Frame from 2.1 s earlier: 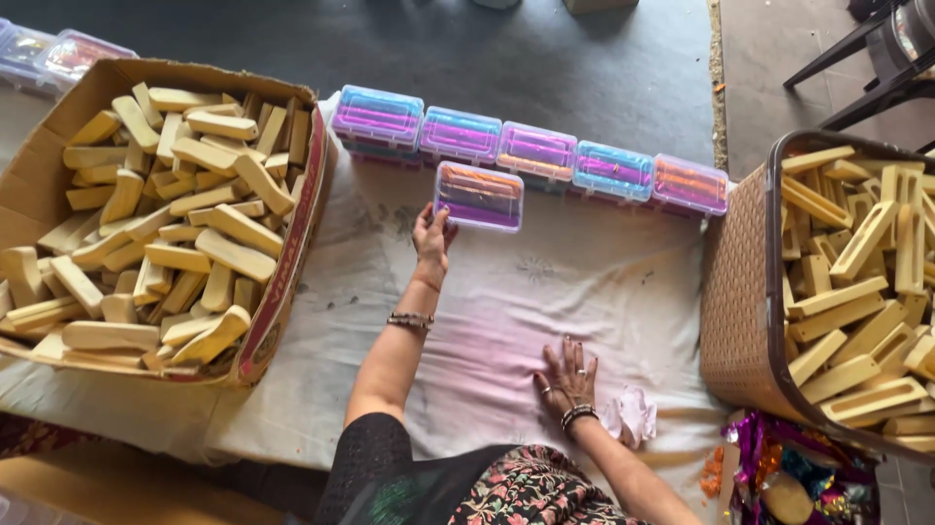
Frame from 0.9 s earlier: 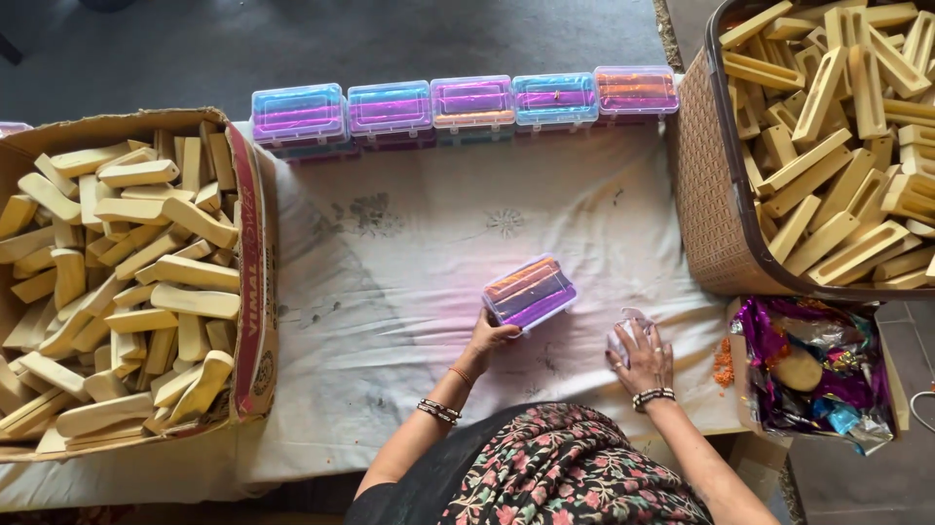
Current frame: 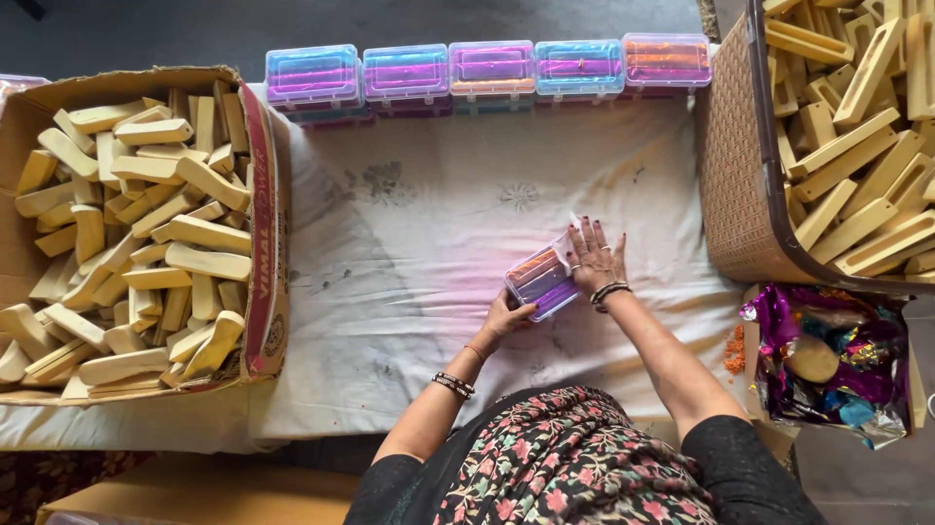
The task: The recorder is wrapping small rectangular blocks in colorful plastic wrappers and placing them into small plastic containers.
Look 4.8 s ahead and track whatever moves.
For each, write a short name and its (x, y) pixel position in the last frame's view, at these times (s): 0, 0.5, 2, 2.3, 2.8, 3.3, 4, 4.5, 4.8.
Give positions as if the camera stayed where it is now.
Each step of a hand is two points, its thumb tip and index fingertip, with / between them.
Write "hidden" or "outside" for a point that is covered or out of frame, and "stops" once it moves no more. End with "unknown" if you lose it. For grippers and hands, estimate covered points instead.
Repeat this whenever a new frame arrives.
small pale pink wiping cloth: (580, 245) (571, 253) (539, 297) (552, 263) (525, 290) (544, 261) (518, 273) (552, 264) (520, 271)
left hand: (536, 305)/(527, 290) (504, 278)/(522, 286) (508, 279)/(522, 286) (502, 278)/(524, 291) (494, 278)/(521, 287) stops
right hand: (567, 256)/(568, 227) (560, 268)/(563, 235) (532, 311)/(542, 273) (542, 284)/(551, 246) (520, 317)/(519, 277) (525, 280)/(534, 245) (513, 294)/(516, 258) (534, 288)/(539, 253) (509, 295)/(508, 259)

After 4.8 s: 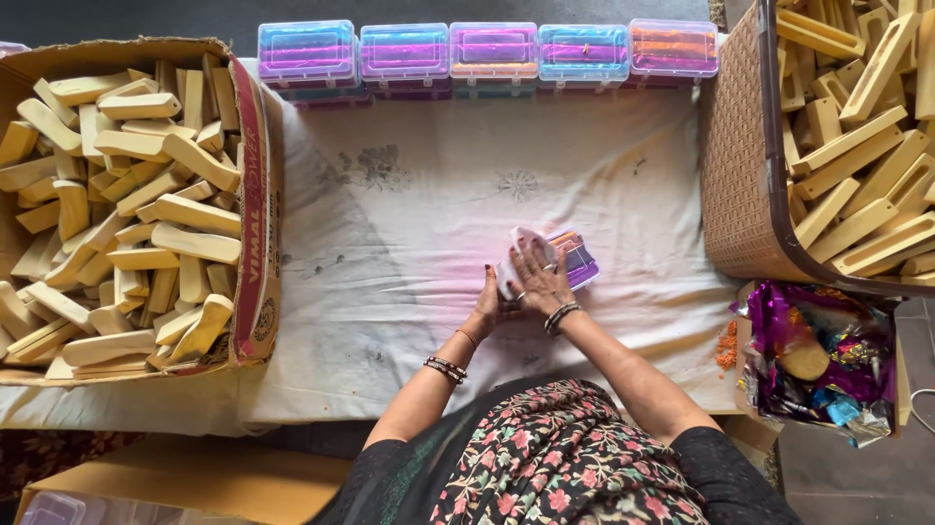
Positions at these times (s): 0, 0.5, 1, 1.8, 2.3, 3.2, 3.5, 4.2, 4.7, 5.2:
clear plastic container with orange, dark and purple wrapped blocks: (555, 267) (552, 272) (542, 274) (518, 244) (453, 117) (413, 50) stops
small pale pink wiping cloth: (520, 261) (531, 290) (567, 238) (597, 253) (600, 256) (600, 256) (600, 256) (600, 256) (600, 256) (592, 306)
left hand: (488, 264)/(518, 278) (489, 266)/(519, 274) (500, 267)/(523, 281) (497, 249)/(479, 235) (426, 143)/(414, 140) (400, 74)/(398, 96) (391, 75)/(399, 82) (478, 169)/(466, 152) (520, 284)/(513, 255) (514, 297)/(510, 270)
right hand: (509, 285)/(509, 248) (522, 305)/(530, 266) (551, 258)/(560, 224) (592, 264)/(604, 237) (591, 264)/(604, 235) (592, 262)/(606, 235) (592, 262)/(605, 235) (597, 266)/(611, 238) (602, 266)/(616, 237) (602, 317)/(594, 292)

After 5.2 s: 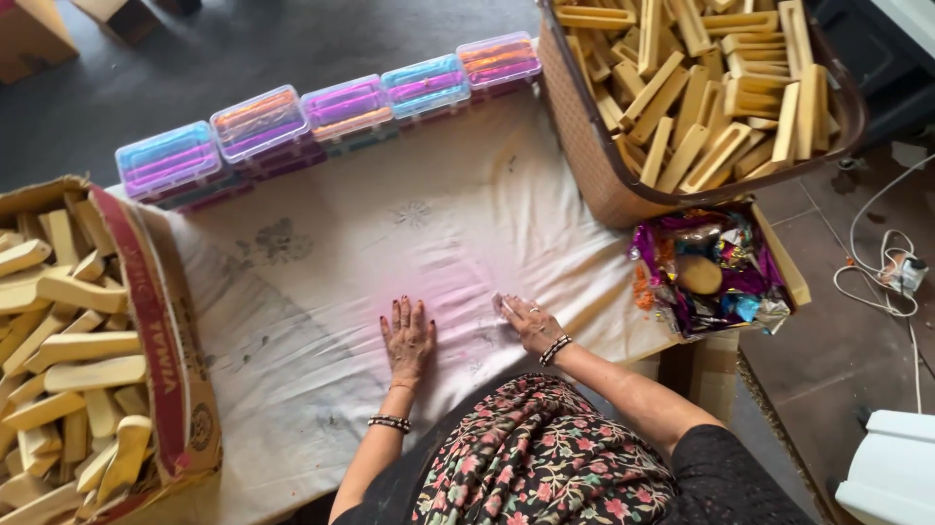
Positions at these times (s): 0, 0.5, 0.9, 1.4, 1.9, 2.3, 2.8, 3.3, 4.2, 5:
small pale pink wiping cloth: (505, 306) (616, 136) (648, 98) (608, 158) (571, 215) (541, 260) (557, 255) (537, 241) (524, 228) (528, 269)
slotted wooden block: hidden hidden hidden hidden (484, 273) (481, 292) (486, 290) (523, 281) (531, 274) (514, 261)
slotted wooden block: hidden hidden hidden hidden (528, 255) (522, 292) stops
left hand: (430, 321)/(418, 298) (429, 322)/(416, 299) (443, 325)/(428, 302) (448, 322)/(433, 300) (447, 331)/(431, 309) (450, 324)/(422, 304) (476, 314)/(468, 312) (509, 294)/(514, 310) (529, 294)/(511, 277) (512, 288)/(500, 276)
right hand: (517, 313)/(502, 292) (642, 139)/(628, 127) (625, 98)/(695, 72) (650, 80)/(685, 52) (518, 258)/(495, 244) (542, 276)/(534, 257) (555, 254)/(553, 248) (534, 229)/(532, 239) (520, 227)/(514, 237) (523, 250)/(506, 262)

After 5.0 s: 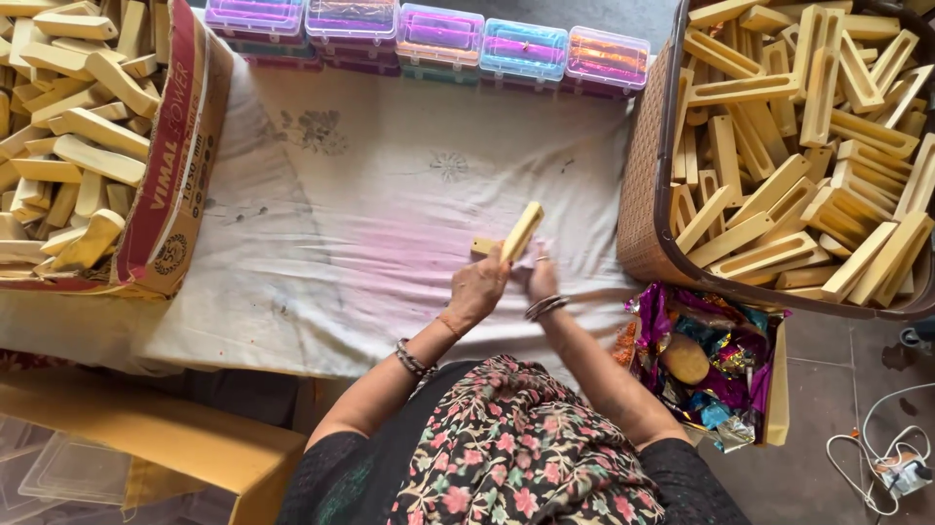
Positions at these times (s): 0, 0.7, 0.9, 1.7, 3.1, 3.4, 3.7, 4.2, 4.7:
small pale pink wiping cloth: (535, 260) (511, 262) (508, 271) (569, 224) (538, 242) (556, 237) (541, 271) (526, 256) (545, 244)
slotted wooden block: (520, 235) (449, 225) (445, 233) (445, 233) (445, 233) (445, 233) (446, 230) (514, 279) (529, 254)
slotted wooden block: (491, 249) (496, 253) (488, 265) (537, 255) (520, 257) (496, 248) (483, 241) stops
left hand: (508, 263)/(504, 248) (435, 243)/(427, 232) (470, 273)/(464, 237) (518, 275)/(522, 270) (512, 280)/(506, 265) (495, 271)/(491, 257) (435, 253)/(427, 245) (502, 271)/(505, 288) (512, 282)/(507, 255)
right hand: (540, 239)/(519, 242) (530, 278)/(517, 253) (530, 279)/(512, 261) (587, 227)/(575, 222) (541, 239)/(517, 248) (553, 241)/(562, 233) (553, 282)/(539, 265) (518, 253)/(516, 251) (530, 243)/(515, 251)

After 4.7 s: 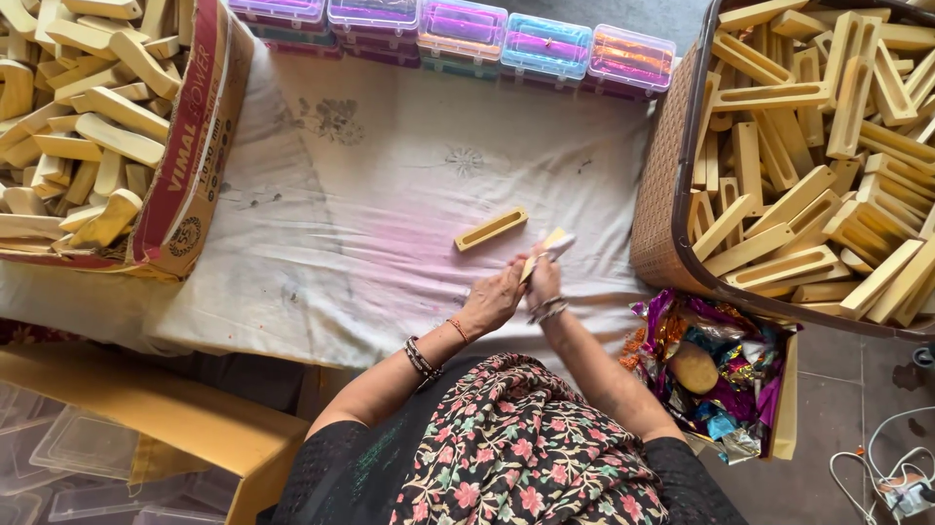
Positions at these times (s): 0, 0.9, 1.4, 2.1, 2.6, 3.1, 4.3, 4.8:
small pale pink wiping cloth: (555, 245) (558, 249) (577, 237) (571, 244) (547, 266) (577, 233) (581, 237) (558, 265)
slotted wooden block: (539, 255) (523, 231) (539, 236) (495, 232) (475, 236) (475, 236) (475, 236) (488, 259)
slotted wooden block: (491, 229) (491, 229) (491, 229) (491, 229) (508, 246) (583, 249) (559, 235) (509, 233)
left hand: (520, 282)/(517, 254) (506, 249)/(504, 261) (523, 262)/(525, 272) (484, 257)/(475, 245) (487, 268)/(479, 257) (519, 275)/(514, 289) (505, 263)/(513, 267) (475, 260)/(469, 234)
right hand: (540, 243)/(525, 251) (559, 259)/(558, 255) (593, 223)/(567, 226) (560, 248)/(580, 236) (550, 277)/(543, 260) (592, 226)/(579, 231) (586, 227)/(576, 236) (559, 283)/(566, 258)

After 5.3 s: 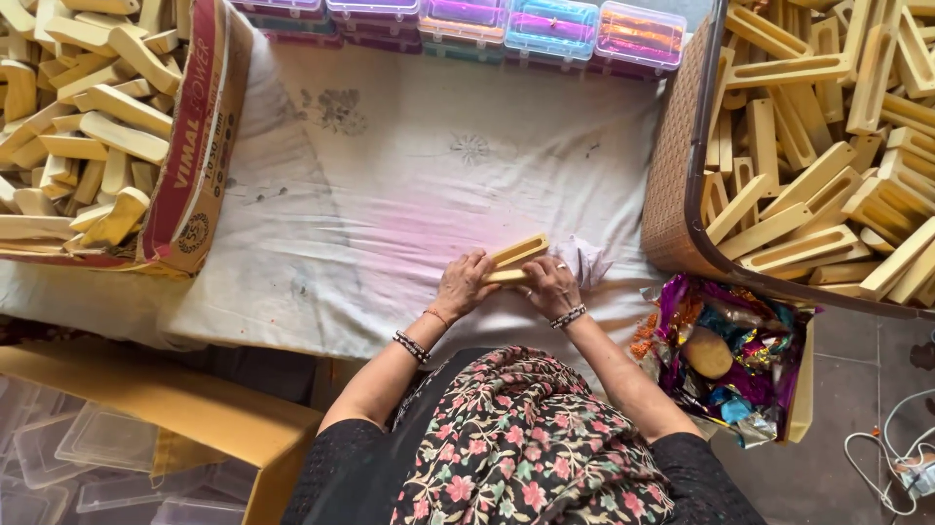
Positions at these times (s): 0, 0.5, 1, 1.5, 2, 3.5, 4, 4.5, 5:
slotted wooden block: (505, 276) (507, 264) (496, 274) (500, 280) (495, 290) (499, 276) (499, 249) (507, 248) (507, 248)
slotted wooden block: (516, 252) (518, 245) (497, 267) (504, 270) (501, 277) (502, 266) (499, 241) (507, 239) (507, 239)
left hand: (498, 285)/(492, 259) (475, 272)/(484, 236) (482, 277)/(485, 258) (490, 287)/(486, 253) (486, 302)/(482, 263) (485, 271)/(479, 258) (487, 257)/(476, 224) (478, 260)/(456, 220) (459, 270)/(445, 234)
right hand: (516, 286)/(525, 267) (542, 249)/(543, 240) (515, 282)/(514, 263) (517, 290)/(519, 271) (518, 295)/(520, 272) (518, 294)/(521, 262) (516, 261)/(524, 227) (532, 256)/(551, 227) (554, 282)/(579, 255)

